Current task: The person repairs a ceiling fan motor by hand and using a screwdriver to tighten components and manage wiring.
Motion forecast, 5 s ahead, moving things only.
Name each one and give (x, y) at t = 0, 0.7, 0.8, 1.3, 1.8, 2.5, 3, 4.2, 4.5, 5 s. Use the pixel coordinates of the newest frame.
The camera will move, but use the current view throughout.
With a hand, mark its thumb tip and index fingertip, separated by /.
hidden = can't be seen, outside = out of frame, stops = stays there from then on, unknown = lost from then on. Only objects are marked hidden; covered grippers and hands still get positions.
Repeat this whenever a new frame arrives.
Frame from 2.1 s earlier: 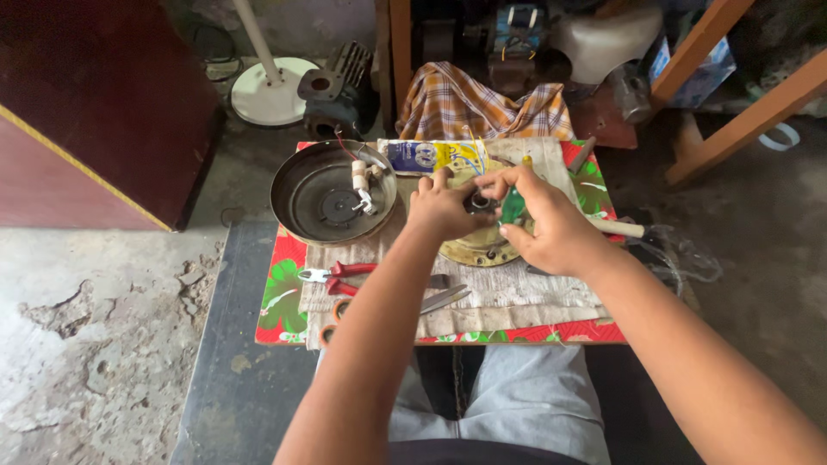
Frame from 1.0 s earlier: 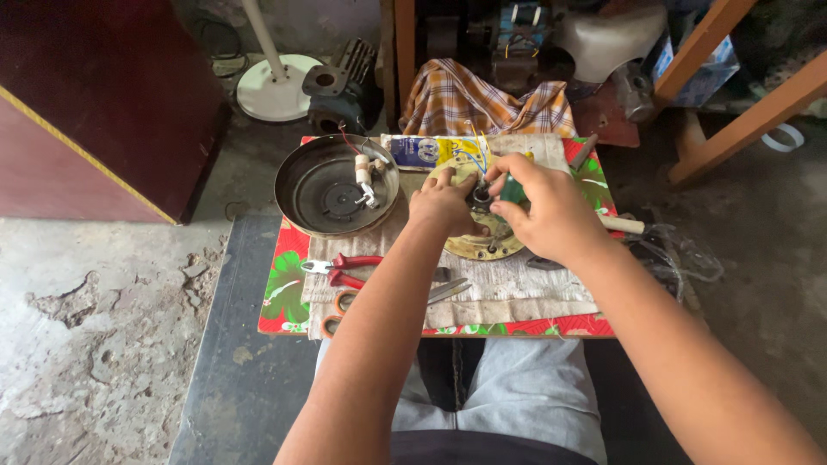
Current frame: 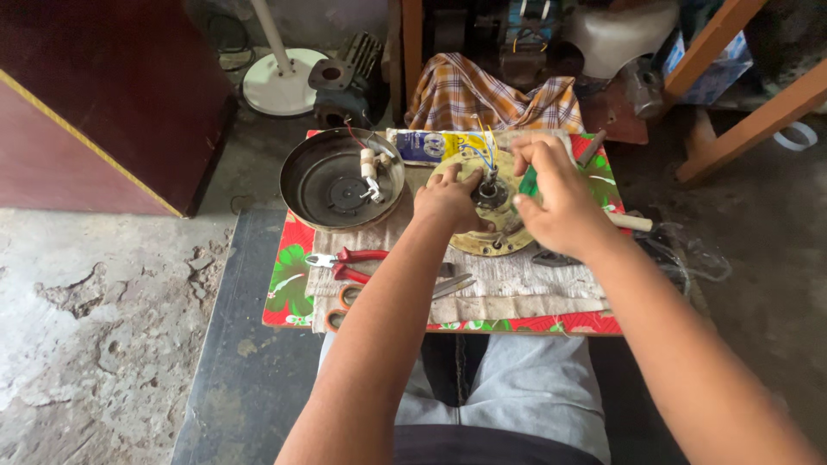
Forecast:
green-handled screwdriver: (526, 189) (523, 190) (515, 195) (517, 193) (522, 191) (504, 245) (600, 183) (562, 159) (543, 147) (524, 180)
left hand: (493, 236)/(480, 168) (494, 234)/(478, 167) (493, 235)/(478, 167) (492, 235)/(477, 166) (493, 236)/(476, 167) (486, 229)/(468, 164) (447, 221)/(458, 211) (437, 205)/(428, 206) (469, 231)/(469, 175) (466, 229)/(469, 169)
right hand: (517, 195)/(522, 169) (496, 193)/(512, 167) (501, 202)/(507, 170) (500, 204)/(500, 173) (504, 206)/(509, 177) (474, 278)/(497, 216) (585, 193)/(589, 171) (553, 166)/(550, 153) (551, 154)/(564, 118) (513, 181)/(522, 157)

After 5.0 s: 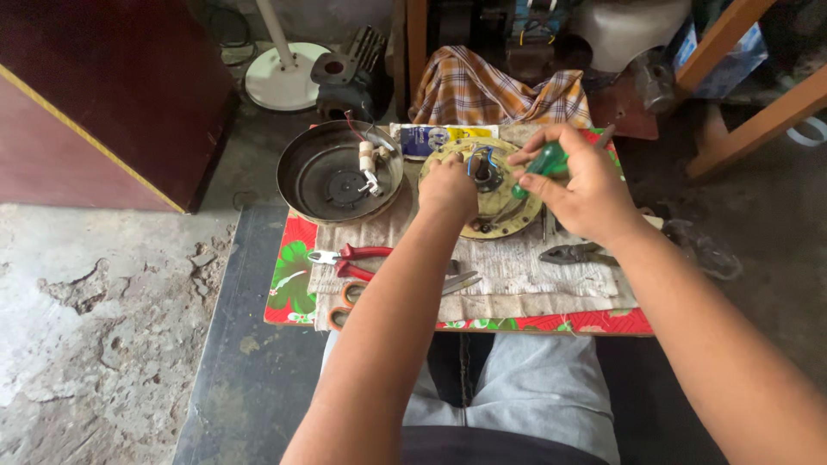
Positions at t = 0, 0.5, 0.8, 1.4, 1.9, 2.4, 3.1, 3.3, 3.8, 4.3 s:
green-handled screwdriver: (532, 174) (521, 184) (515, 184) (513, 203) (510, 195) (498, 169) stops
right hand: (522, 175)/(531, 151) (517, 188)/(514, 163) (512, 188)/(508, 161) (509, 210)/(500, 181) (501, 200)/(494, 170) (482, 181)/(492, 149) (485, 180)/(483, 160) (478, 174)/(497, 156) (476, 176)/(502, 153) (484, 178)/(497, 146)

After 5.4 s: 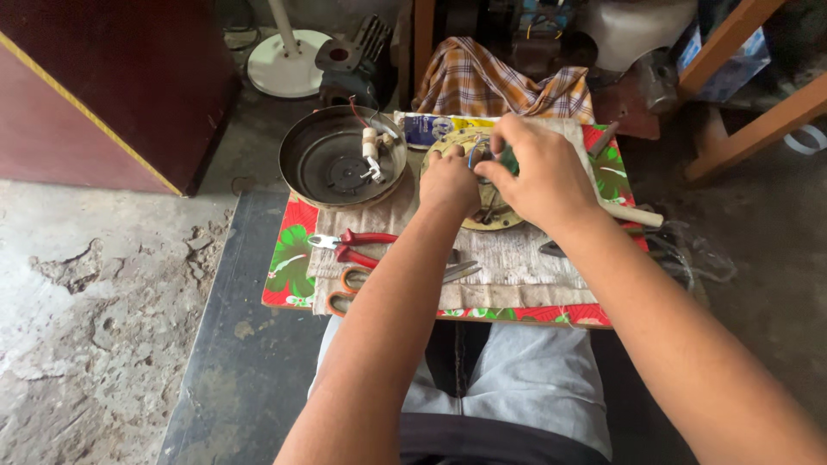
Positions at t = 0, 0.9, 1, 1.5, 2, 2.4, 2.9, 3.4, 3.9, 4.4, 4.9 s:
right hand: (482, 171)/(503, 145) (495, 180)/(489, 148) (497, 181)/(492, 149) (492, 176)/(503, 139) (488, 176)/(503, 146) (493, 177)/(516, 146) (500, 177)/(516, 133) (505, 176)/(495, 133) (495, 180)/(500, 159) (490, 177)/(496, 145) (479, 178)/(496, 148)

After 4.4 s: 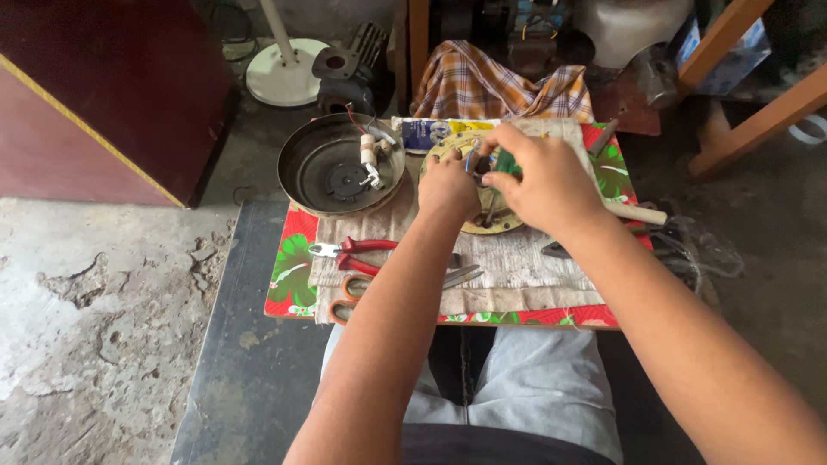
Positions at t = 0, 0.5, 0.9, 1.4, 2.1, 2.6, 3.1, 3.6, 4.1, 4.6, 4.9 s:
green-handled screwdriver: (504, 168) (499, 166) (504, 174) (502, 174) (499, 173) (570, 142) (526, 213) (540, 209) (540, 128) (525, 167) (531, 182)
left hand: (470, 217)/(473, 161) (470, 217)/(473, 164) (469, 216)/(473, 162) (470, 221)/(472, 162) (474, 213)/(470, 166) (469, 221)/(476, 157) (496, 226)/(471, 164) (428, 166)/(425, 165) (455, 204)/(444, 145) (474, 209)/(441, 177) (464, 220)/(453, 194)
right hand: (486, 183)/(492, 151) (475, 184)/(491, 153) (494, 179)/(486, 155) (491, 187)/(491, 144) (475, 187)/(482, 148) (546, 136)/(564, 124) (507, 241)/(511, 189) (507, 213)/(541, 184) (521, 122)/(527, 116) (509, 153)/(524, 138) (511, 174)/(522, 162)

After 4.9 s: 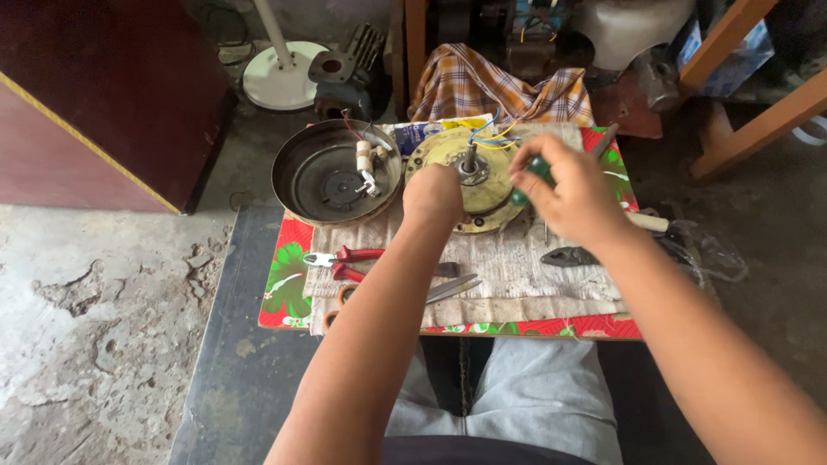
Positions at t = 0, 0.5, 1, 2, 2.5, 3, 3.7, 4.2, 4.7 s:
green-handled screwdriver: (527, 185) (505, 180) (509, 178) (502, 165) (488, 174) (488, 165) (502, 167) (494, 170) (488, 179)
right hand: (507, 177)/(518, 164) (489, 189)/(499, 154) (491, 183)/(511, 152) (484, 172)/(498, 140) (476, 182)/(479, 154) (474, 173)/(479, 139) (473, 170)/(494, 143) (474, 176)/(485, 137) (471, 184)/(478, 163)

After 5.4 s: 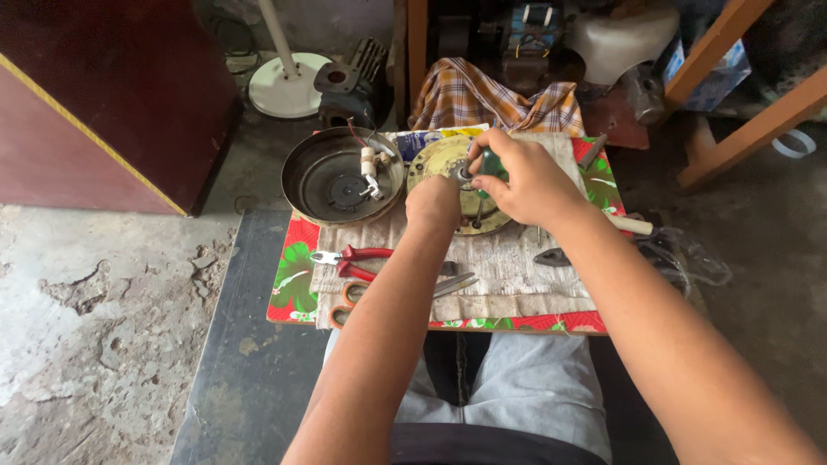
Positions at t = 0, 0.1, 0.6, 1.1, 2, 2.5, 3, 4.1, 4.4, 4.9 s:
green-handled screwdriver: (488, 169) (491, 171) (493, 172) (494, 166) (548, 139) (550, 189) (598, 165) (482, 182) (494, 189) (491, 192)
left hand: (457, 222)/(453, 202) (458, 221)/(451, 202) (451, 218)/(451, 202) (459, 223)/(451, 200) (458, 223)/(448, 205) (469, 236)/(465, 237) (551, 207)/(552, 198) (445, 217)/(449, 194) stops
right hand: (474, 182)/(478, 154) (469, 183)/(484, 154) (470, 180)/(487, 156) (471, 178)/(489, 149) (518, 143)/(536, 123) (539, 196)/(549, 181) (575, 171)/(584, 155) (471, 186)/(476, 174) (500, 205)/(506, 193) (496, 206)/(502, 198)

